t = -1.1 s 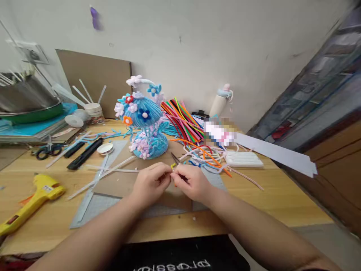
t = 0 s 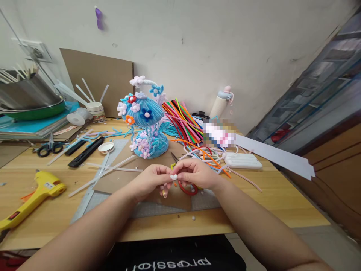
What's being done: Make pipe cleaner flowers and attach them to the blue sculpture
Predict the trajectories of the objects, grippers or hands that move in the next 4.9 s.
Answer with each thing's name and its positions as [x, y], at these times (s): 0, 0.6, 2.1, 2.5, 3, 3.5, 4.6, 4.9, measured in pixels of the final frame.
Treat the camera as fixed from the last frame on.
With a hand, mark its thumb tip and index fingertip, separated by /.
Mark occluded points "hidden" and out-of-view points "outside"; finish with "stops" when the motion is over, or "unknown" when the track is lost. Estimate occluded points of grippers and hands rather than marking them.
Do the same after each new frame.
small white pipe cleaner ball: [174, 177] [172, 172] [170, 178] [172, 168] [174, 171] [173, 173] stops
left hand: [178, 177]/[172, 182] [177, 173]/[172, 170] [173, 173]/[172, 180] [168, 173]/[173, 171] [170, 172]/[172, 174] [172, 173]/[171, 177] [170, 175]/[169, 182] [172, 176]/[170, 183]
right hand: [176, 177]/[174, 176] [174, 172]/[174, 172] [171, 177]/[173, 176] [175, 168]/[175, 168] [174, 173]/[174, 172] [172, 173]/[175, 173] [170, 174]/[173, 175] [173, 176]/[174, 176]

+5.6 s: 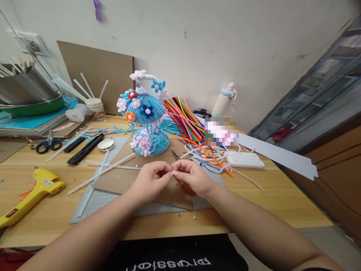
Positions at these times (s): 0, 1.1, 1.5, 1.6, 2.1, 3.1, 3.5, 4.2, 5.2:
small white pipe cleaner ball: [173, 173] [169, 163] [169, 164] [170, 163] [175, 165] [180, 175] hidden hidden hidden
red and yellow handled scissors: [183, 177] [185, 173] [199, 167] [204, 163] [210, 199] [202, 208] [209, 203] [212, 190] [197, 178]
left hand: [174, 174]/[173, 180] [173, 166]/[170, 165] [174, 168]/[167, 166] [173, 167]/[168, 164] [175, 168]/[172, 168] [176, 174]/[177, 178] [180, 171]/[182, 176] [190, 166]/[191, 168] [134, 191]/[131, 195]
right hand: [173, 174]/[175, 174] [188, 177]/[194, 176] [195, 171]/[198, 169] [201, 170]/[199, 164] [209, 209]/[199, 207] [190, 204]/[194, 216] [195, 187]/[203, 211] [200, 174]/[208, 197] [189, 163]/[190, 170]

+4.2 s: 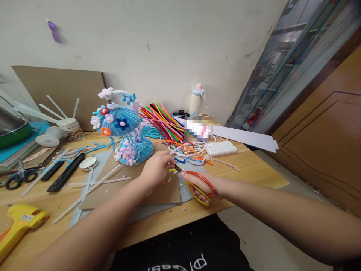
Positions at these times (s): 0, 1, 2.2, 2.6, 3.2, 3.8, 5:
red and yellow handled scissors: [193, 182] [179, 174] stops
left hand: [173, 165]/[174, 167] [124, 201]/[121, 207] [113, 220]/[117, 219] [114, 221]/[118, 218] [113, 220]/[118, 219] [114, 220]/[118, 218] [128, 211]/[128, 213]
right hand: [180, 170]/[191, 189] [171, 163]/[174, 169] [174, 161]/[177, 167] [174, 162]/[177, 167] [174, 162]/[176, 167] [173, 163]/[176, 168] [171, 165]/[173, 170]

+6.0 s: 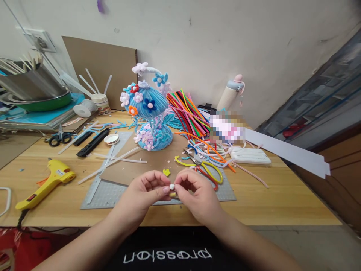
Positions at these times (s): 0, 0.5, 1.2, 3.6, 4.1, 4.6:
small white pipe cleaner ball: [172, 187] [171, 179] [172, 188] [182, 186] stops
yellow hot glue gun: [51, 181] [51, 181] [51, 181] [132, 220] [131, 219] [129, 218]
left hand: [172, 187]/[170, 184] [173, 182]/[172, 181] [175, 190]/[171, 192] [140, 242]/[156, 225] unknown
right hand: [175, 186]/[175, 189] [175, 183]/[174, 184] [176, 189]/[177, 192] [179, 189]/[183, 188] stops

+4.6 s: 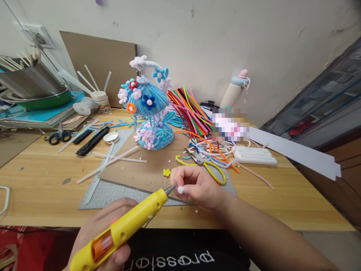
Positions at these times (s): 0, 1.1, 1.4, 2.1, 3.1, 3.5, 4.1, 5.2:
small white pipe cleaner ball: [180, 190] [182, 157] [180, 159] [179, 166] [177, 169] [177, 168] [173, 164] [173, 167]
yellow hot glue gun: [120, 230] [85, 177] [81, 172] [75, 181] stops
yellow pipe cleaner flower: [166, 172] [166, 172] [166, 172] [173, 165] [175, 165] [176, 165] [173, 162] [172, 167]
left hand: [135, 250]/[148, 225] [92, 183]/[82, 177] [93, 178]/[86, 166] [171, 166]/[172, 169] [172, 167]/[170, 172] [173, 167]/[171, 171] [172, 164]/[169, 172] [177, 168]/[172, 172]
right hand: [177, 192]/[181, 190] [182, 157]/[184, 159] [180, 160]/[182, 161] [179, 167]/[181, 167] [179, 170]/[180, 172] [179, 169]/[180, 170] [182, 164]/[182, 168] [178, 169]/[178, 178]

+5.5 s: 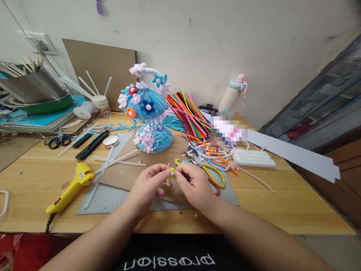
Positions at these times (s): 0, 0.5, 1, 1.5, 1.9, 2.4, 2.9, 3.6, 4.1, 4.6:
small white pipe cleaner ball: [173, 173] [173, 172] [173, 171] [174, 170] [175, 172] [173, 173] [173, 172] [174, 172] [166, 176] hidden
yellow pipe cleaner flower: [173, 172] [172, 172] [171, 172] [173, 170] [173, 172] [173, 172] [171, 172] [173, 172] [166, 176] [167, 178]
left hand: [173, 170]/[174, 173] [174, 173]/[172, 177] [174, 173]/[171, 178] [170, 168]/[172, 169] [164, 167]/[166, 169] [171, 171]/[167, 174] [175, 175]/[174, 178] [173, 173]/[171, 175] [165, 175]/[163, 181] [168, 181]/[168, 177]
right hand: [177, 172]/[177, 182] [178, 173]/[178, 182] [176, 174]/[177, 184] [178, 169]/[180, 179] [179, 171]/[182, 180] [178, 173]/[180, 180] [177, 175]/[180, 185] [177, 170]/[180, 179] [175, 177]/[168, 179] [170, 177]/[172, 178]

